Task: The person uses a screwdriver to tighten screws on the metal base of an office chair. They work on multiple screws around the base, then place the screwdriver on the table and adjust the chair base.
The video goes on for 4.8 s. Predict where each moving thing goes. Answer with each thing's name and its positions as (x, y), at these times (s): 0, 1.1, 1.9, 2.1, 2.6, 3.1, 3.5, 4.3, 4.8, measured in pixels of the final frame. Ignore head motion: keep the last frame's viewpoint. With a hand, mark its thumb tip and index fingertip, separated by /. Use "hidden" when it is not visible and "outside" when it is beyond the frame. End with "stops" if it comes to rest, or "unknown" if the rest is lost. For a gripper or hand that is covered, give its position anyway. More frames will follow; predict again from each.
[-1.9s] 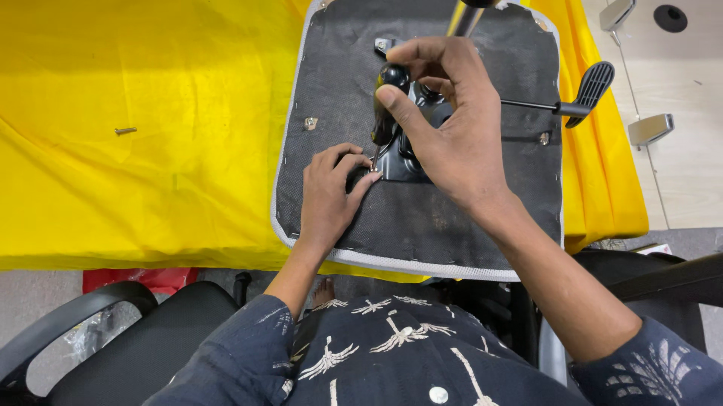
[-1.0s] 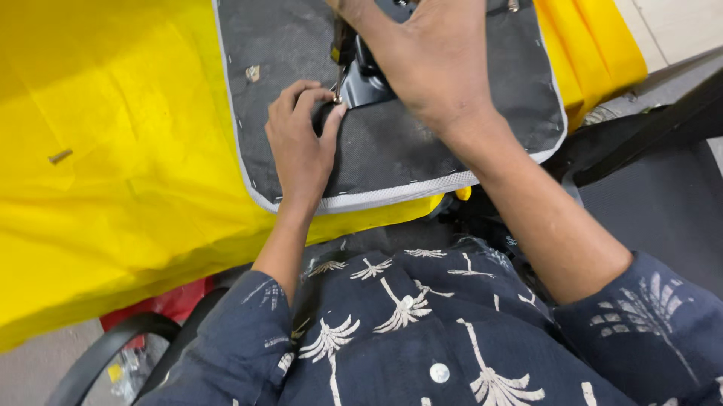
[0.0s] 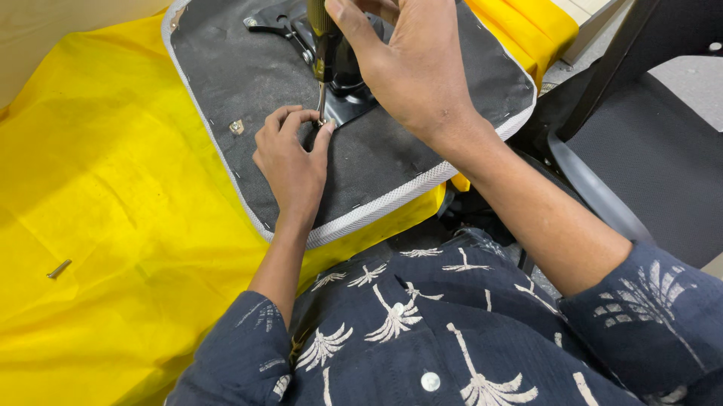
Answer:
black and yellow screwdriver: (324, 51) (315, 54) (305, 43) (307, 48) (312, 47) (308, 52) (306, 46) (320, 44) (314, 51)
metal screw: (320, 122) (327, 120) (330, 131) stops
left hand: (332, 127)/(316, 119) (337, 128)/(322, 119) (349, 131)/(325, 128) (351, 138)/(323, 128) (348, 134)/(313, 123) (352, 136)/(316, 124) stops
right hand: (334, 8)/(339, 5) (314, 4)/outside (292, 22)/outside (293, 32)/outside (295, 26)/outside (287, 27)/outside (291, 24)/outside (302, 10)/outside (295, 30)/outside

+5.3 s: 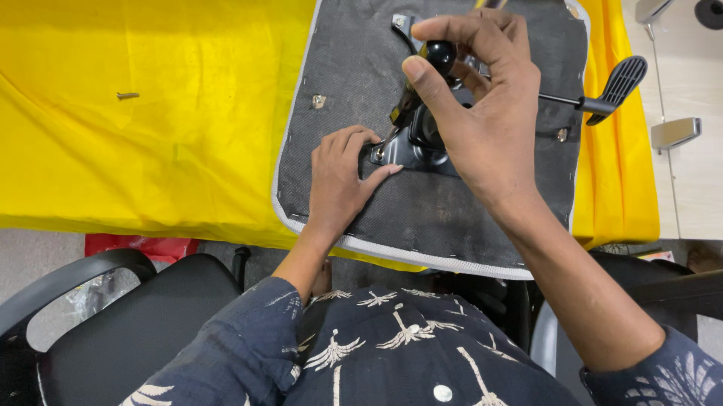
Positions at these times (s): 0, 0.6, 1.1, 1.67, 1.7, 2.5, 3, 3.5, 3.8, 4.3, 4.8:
black and yellow screwdriver: (411, 99) (400, 98) (398, 97) (398, 101) (397, 102) (405, 95) (405, 96) (405, 96) (401, 104) (396, 102) (417, 109)
right hand: (414, 76)/(426, 45) (393, 81)/(421, 40) (407, 75)/(421, 46) (406, 80)/(416, 45) (403, 85)/(416, 50) (426, 67)/(422, 34) (430, 78)/(429, 43) (421, 75)/(419, 41) (392, 73)/(405, 41) (377, 111)/(388, 79) (410, 88)/(436, 63)

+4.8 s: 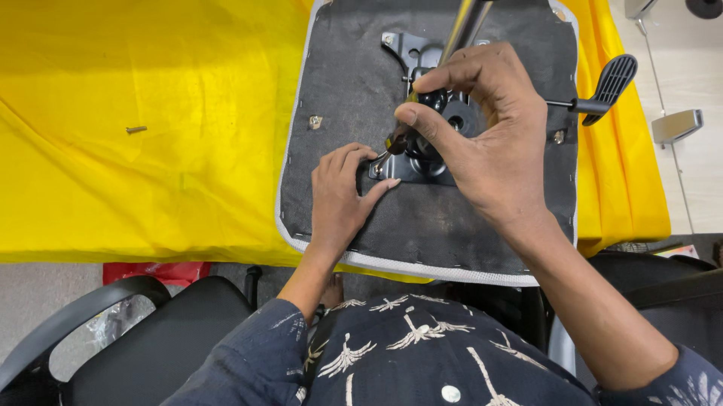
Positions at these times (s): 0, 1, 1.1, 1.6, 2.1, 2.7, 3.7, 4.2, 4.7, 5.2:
black and yellow screwdriver: (407, 129) (400, 123) (401, 121) (401, 115) (396, 123) (394, 118) (399, 124) (400, 132) (401, 132) (411, 131)
right hand: (398, 109)/(421, 84) (387, 104)/(401, 75) (391, 100)/(404, 69) (387, 103)/(401, 58) (394, 106)/(399, 70) (405, 115)/(407, 66) (410, 113)/(405, 74) (404, 126)/(410, 84) (409, 119)/(415, 78) (425, 117)/(433, 73)

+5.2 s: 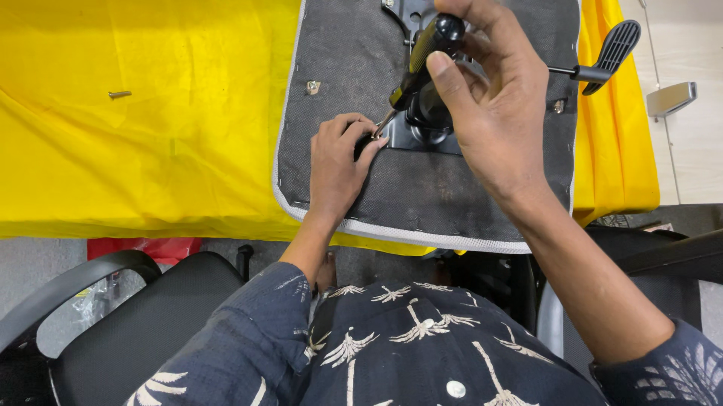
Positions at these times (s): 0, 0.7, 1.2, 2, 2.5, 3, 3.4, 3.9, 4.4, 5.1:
black and yellow screwdriver: (416, 77) (459, 82) (424, 159) (330, 116) (327, 112) (322, 108) (321, 106) (321, 103) (323, 118) (380, 154)
metal screw: (375, 134) (371, 135) (332, 126) (218, 141) (178, 109) (142, 80) stops
left hand: (384, 142)/(373, 132) (382, 142)/(368, 136) (320, 112)/(328, 128) (220, 145)/(225, 145) (130, 123)/(129, 119) (196, 136)/(187, 112) (196, 127)/(187, 108) (217, 114)/(223, 114) (242, 114)/(240, 104) (322, 160)/(306, 121)
right hand: (431, 62)/(441, 11) (514, 59)/(539, 20) (480, 171)/(474, 170) (337, 136)/(353, 119) (336, 133)/(350, 113) (333, 130)/(346, 109) (332, 130)/(348, 109) (333, 128)/(344, 104) (328, 141)/(345, 123) (391, 171)/(408, 154)

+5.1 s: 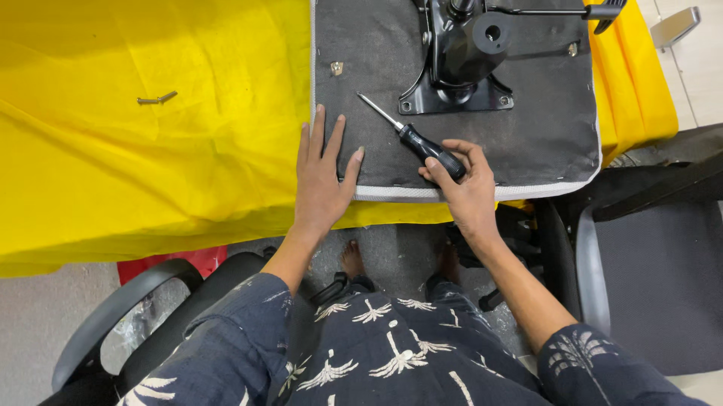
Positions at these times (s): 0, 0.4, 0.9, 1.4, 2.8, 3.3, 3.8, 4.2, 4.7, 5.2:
black and yellow screwdriver: (418, 143) (424, 133) (442, 131) (431, 138) (222, 101) (238, 103) (230, 102) (241, 107) stops
office chair seat with metal base mechanism: (454, 68) (454, 68) (454, 68) (454, 68) (454, 68) (454, 68) (454, 68) (454, 68) (475, 78) (486, 90)
left hand: (360, 156)/(341, 118) (373, 159)/(322, 126) (372, 170)/(316, 164) (377, 173)/(316, 156) (243, 123)/(224, 101) (266, 145)/(249, 131) (273, 142)/(261, 121) (345, 111)/(326, 98) (352, 89)/(324, 84) (379, 97)/(358, 108)
right hand: (432, 160)/(444, 141) (430, 152)/(435, 138) (439, 152)/(440, 135) (435, 155)/(440, 138) (337, 201)/(363, 128) (337, 204)/(361, 129) (340, 204)/(360, 129) (370, 207)/(357, 137) (382, 214)/(356, 152) (426, 241)/(394, 179)

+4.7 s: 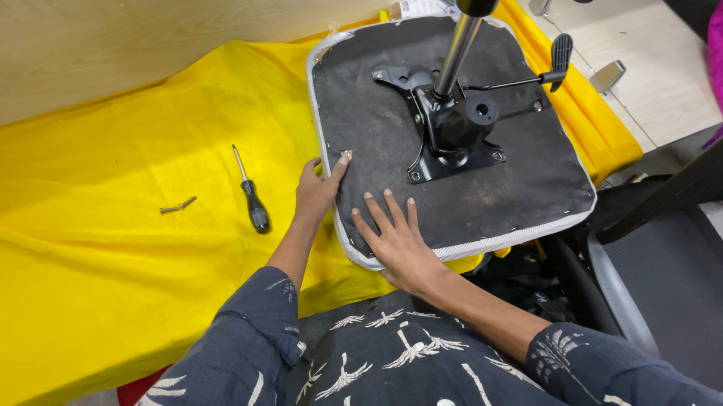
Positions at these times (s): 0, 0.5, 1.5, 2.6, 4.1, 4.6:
office chair seat with metal base mechanism: (447, 135) (460, 144) (489, 148) (505, 147) (493, 133) (463, 120)
left hand: (345, 162)/(320, 162) (370, 164)/(353, 176) (432, 197)/(372, 180) (386, 127)/(332, 90) (338, 98)/(310, 125) (317, 166)/(312, 205)
right hand: (391, 266)/(358, 213) (439, 284)/(396, 231) (542, 286)/(538, 228) (505, 27)/(500, 32) (506, 28)/(518, 60) (440, 31)/(467, 48)

